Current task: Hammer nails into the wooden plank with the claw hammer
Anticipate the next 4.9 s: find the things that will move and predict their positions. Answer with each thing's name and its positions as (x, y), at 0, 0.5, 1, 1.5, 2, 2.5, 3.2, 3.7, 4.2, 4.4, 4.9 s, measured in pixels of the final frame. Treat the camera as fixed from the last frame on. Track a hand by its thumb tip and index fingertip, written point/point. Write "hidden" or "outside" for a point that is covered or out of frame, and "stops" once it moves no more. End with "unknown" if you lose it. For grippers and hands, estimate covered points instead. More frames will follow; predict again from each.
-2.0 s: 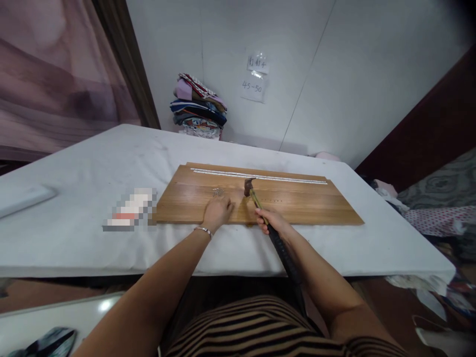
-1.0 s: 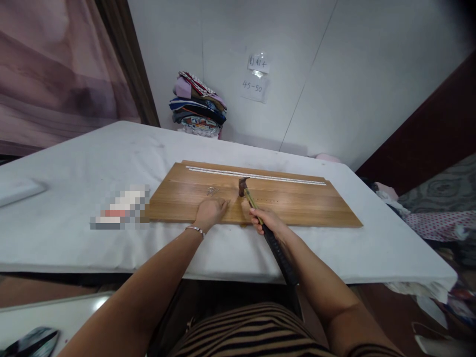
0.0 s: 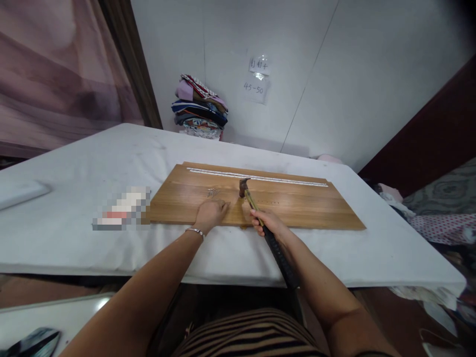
left hand: (227, 203)/(222, 213) (227, 204)/(223, 213) (227, 204)/(223, 213) (228, 203)/(223, 213) (226, 204)/(227, 205) stops

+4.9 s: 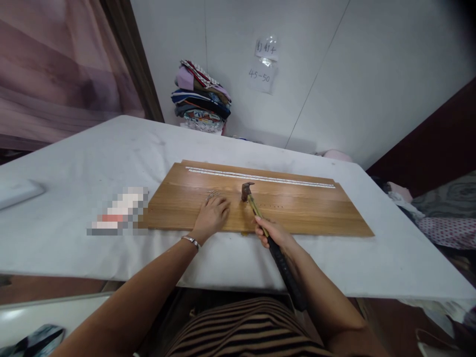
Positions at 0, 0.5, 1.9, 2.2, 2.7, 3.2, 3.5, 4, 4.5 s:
left hand: (226, 208)/(230, 206) (226, 209)/(230, 208) (225, 209)/(223, 216) stops

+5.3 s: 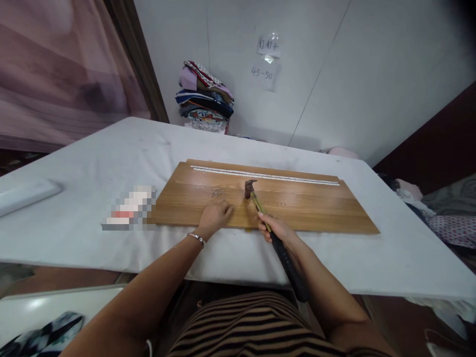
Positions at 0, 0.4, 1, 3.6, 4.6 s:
claw hammer with black grip: (274, 237) (274, 237) (274, 237) (209, 229) (217, 236)
left hand: (230, 207)/(227, 215) (230, 206)/(227, 215) (230, 207)/(227, 215) (233, 188)/(232, 197) (246, 196)/(243, 204)
right hand: (253, 210)/(256, 219) (252, 211)/(255, 219) (252, 210)/(256, 219) (300, 190)/(300, 185) (303, 194)/(305, 193)

